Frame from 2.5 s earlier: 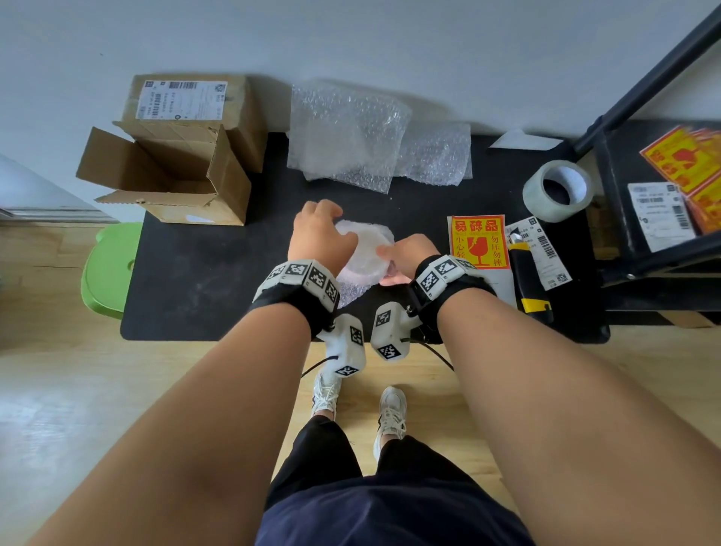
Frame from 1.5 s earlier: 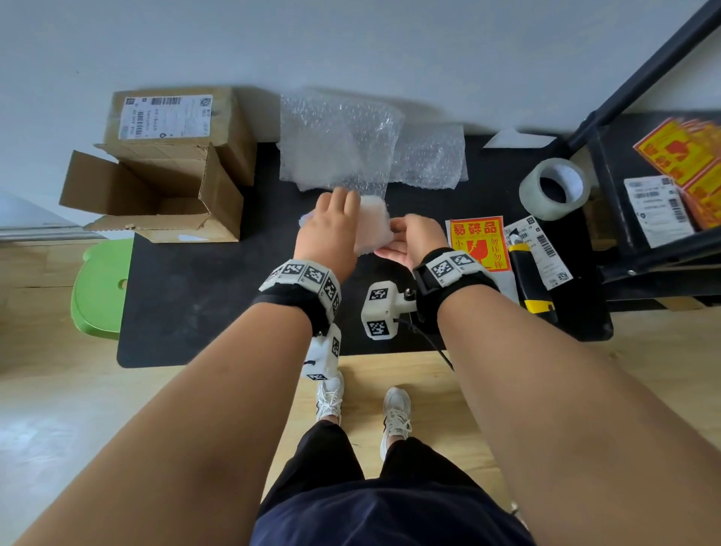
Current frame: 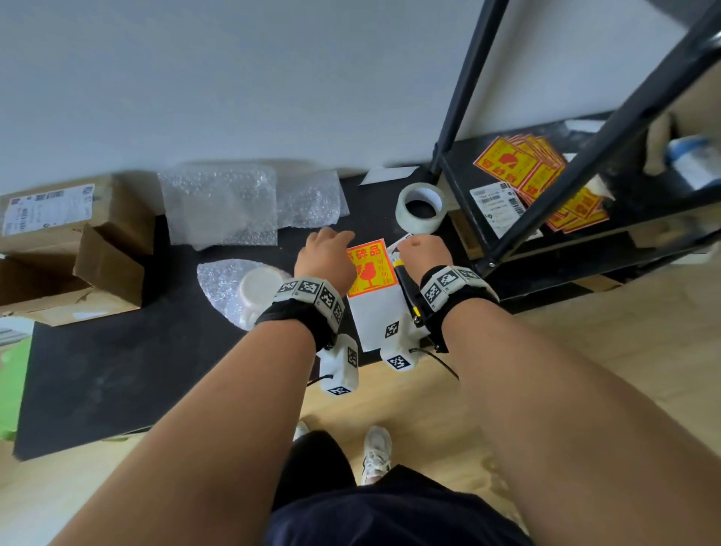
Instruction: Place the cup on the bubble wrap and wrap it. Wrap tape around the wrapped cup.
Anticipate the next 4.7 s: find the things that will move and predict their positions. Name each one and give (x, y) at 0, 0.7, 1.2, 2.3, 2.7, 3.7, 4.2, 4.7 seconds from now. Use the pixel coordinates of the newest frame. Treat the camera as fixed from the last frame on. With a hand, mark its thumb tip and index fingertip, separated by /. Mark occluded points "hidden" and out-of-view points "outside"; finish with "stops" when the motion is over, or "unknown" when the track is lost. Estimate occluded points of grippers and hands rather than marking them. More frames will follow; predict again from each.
roll of clear tape: (420, 207) (421, 202) (414, 195) (313, 220) (252, 231) (246, 212) stops
left hand: (340, 260)/(350, 229) (363, 222)/(370, 205) (363, 208)/(371, 201) (293, 217)/(295, 220) (224, 211)/(231, 220) (225, 212)/(227, 198) (217, 196)/(221, 193) (226, 209)/(226, 193)
right hand: (412, 244)/(405, 249) (414, 220)/(411, 213) (416, 199)/(411, 207) (320, 218)/(317, 223) (265, 238)/(253, 227) (253, 218)/(241, 214) (252, 214)/(234, 208) (255, 201)/(247, 207)

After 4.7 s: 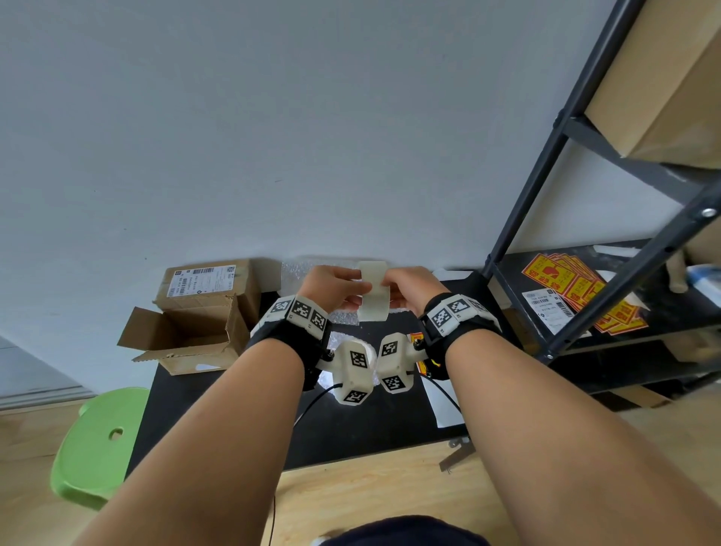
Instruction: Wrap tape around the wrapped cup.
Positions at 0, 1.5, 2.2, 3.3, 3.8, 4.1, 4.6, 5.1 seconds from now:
roll of clear tape: (373, 290) (377, 294) (384, 293) stops
left hand: (368, 289)/(363, 279) (374, 286)/(369, 287) (377, 284)/(370, 291) (374, 276)/(372, 282) (382, 284)/(375, 285) (376, 281)/(370, 284) (382, 284)/(374, 285) (375, 281)/(374, 287)
right hand: (384, 286)/(379, 289) (385, 294)/(380, 292) (393, 292)/(393, 293) (390, 288)/(386, 288) (395, 279)/(391, 284) (393, 288)/(388, 290) (401, 291)/(393, 291) (408, 303)/(383, 290)

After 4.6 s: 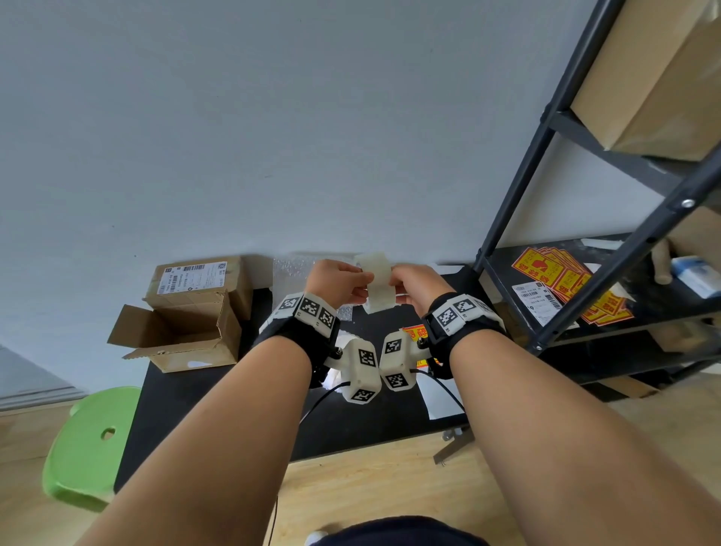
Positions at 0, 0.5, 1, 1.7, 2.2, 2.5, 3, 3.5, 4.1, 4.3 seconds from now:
roll of clear tape: (377, 283) (377, 283) (374, 296) (378, 300) (382, 304) (379, 305) (379, 300) (378, 302) (382, 306) (385, 304)
left hand: (372, 278)/(364, 279) (366, 275)/(364, 281) (352, 277)/(360, 259) (366, 265)/(368, 269) (360, 272)/(365, 279) (364, 274)/(369, 277) (367, 279)/(366, 263) (367, 273)/(373, 276) (369, 277)/(372, 279) (361, 274)/(365, 274)
right hand: (391, 285)/(383, 285) (399, 297)/(374, 284) (387, 301)/(368, 288) (389, 299)/(371, 284) (387, 300)/(377, 289) (386, 295)/(382, 288) (386, 295)/(381, 284) (383, 294)/(378, 284) (389, 291)/(387, 286) (385, 272)/(390, 285)

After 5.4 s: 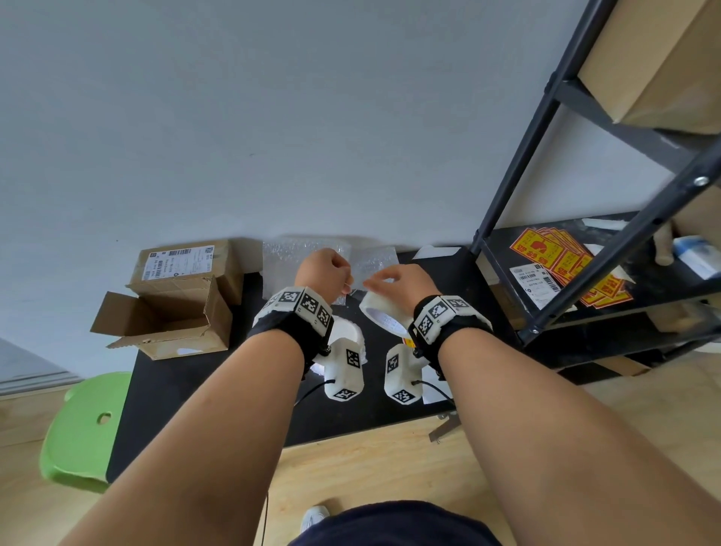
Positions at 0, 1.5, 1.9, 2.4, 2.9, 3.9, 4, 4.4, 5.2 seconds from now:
white cup in bubble wrap: (344, 333) (335, 314) (333, 320) (328, 346) (323, 344) (334, 364) (330, 366) (322, 363) (322, 363)
roll of clear tape: (386, 312) (384, 338) (386, 333) (383, 343) (374, 344) (354, 344) (350, 348) (335, 345) (331, 344)
left hand: (342, 270)/(350, 272) (351, 339)/(319, 314) (332, 327)/(308, 324) (318, 344)/(303, 359) (314, 353)/(307, 362) (322, 350)/(311, 351) (322, 350)/(312, 351) (306, 319)/(308, 329) (301, 319)/(298, 329)
right hand: (364, 282)/(370, 284) (373, 312)/(375, 323) (378, 307)/(379, 319) (375, 316)/(377, 328) (365, 315)/(366, 325) (338, 308)/(344, 316) (334, 313)/(338, 321) (325, 316)/(335, 327) (340, 288)/(340, 315)

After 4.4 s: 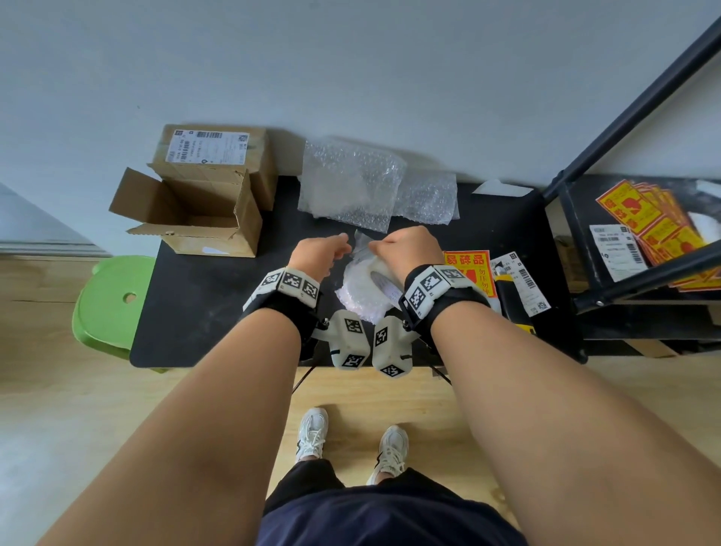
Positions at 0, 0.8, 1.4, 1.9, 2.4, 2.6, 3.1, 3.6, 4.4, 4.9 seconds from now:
white cup in bubble wrap: (360, 296) (360, 296) (360, 296) (360, 296) (360, 296) (360, 296) (353, 296) (358, 299) (365, 303) (383, 288)
roll of clear tape: (376, 277) (373, 274) (376, 278) (384, 283) (386, 281) (377, 281) (367, 279) (367, 279) (381, 286) (414, 321)
left hand: (348, 241)/(348, 253) (342, 240)/(338, 251) (333, 245)/(332, 255) (333, 246)/(331, 258) (332, 248)/(331, 262) (336, 259)/(334, 272) (349, 273)/(341, 289) (348, 289)/(359, 284) (357, 302)/(356, 290) (363, 285)/(361, 282)
right hand: (371, 242)/(379, 256) (396, 212)/(388, 244) (390, 227)/(397, 252) (352, 257)/(391, 270) (371, 247)/(404, 268) (361, 247)/(394, 268) (352, 245)/(382, 261) (354, 243)/(378, 265) (370, 256)/(387, 280) (408, 294)/(420, 303)

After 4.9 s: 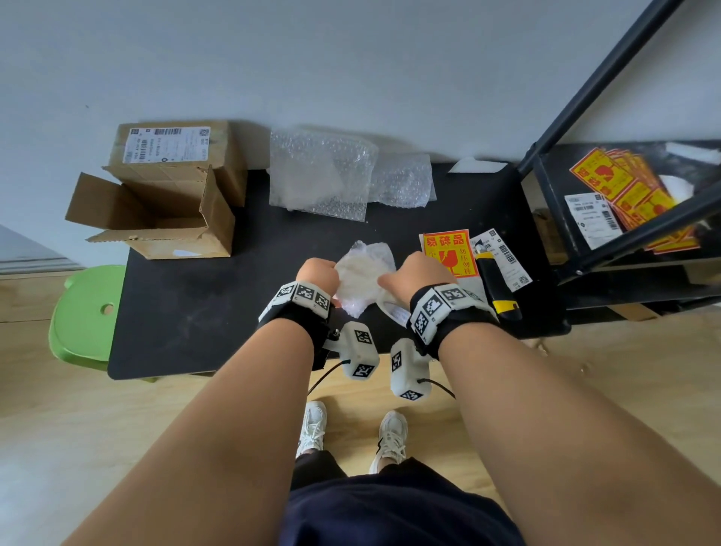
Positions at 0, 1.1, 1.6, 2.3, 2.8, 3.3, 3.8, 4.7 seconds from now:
white cup in bubble wrap: (360, 276) (365, 255) (359, 247) (371, 234) (359, 246) (361, 244) (402, 240) (405, 249)
roll of clear tape: (395, 306) (410, 292) (416, 294) (411, 268) (396, 257) (406, 249) (441, 240) (441, 240)
black and yellow utility knife: (496, 284) (496, 284) (496, 284) (496, 284) (496, 284) (496, 284) (492, 266) (457, 235)
left hand: (343, 275)/(341, 272) (356, 230)/(332, 257) (340, 221)/(319, 246) (350, 217)/(352, 240) (374, 233)/(346, 258) (374, 235)/(332, 251) (405, 231)/(358, 254) (401, 237)/(362, 263)
right hand: (388, 280)/(400, 288) (389, 259)/(412, 280) (389, 266)/(416, 281) (390, 245)/(407, 264) (378, 250)/(386, 257) (422, 228)/(418, 228) (496, 277)/(499, 261) (475, 239)/(463, 245)

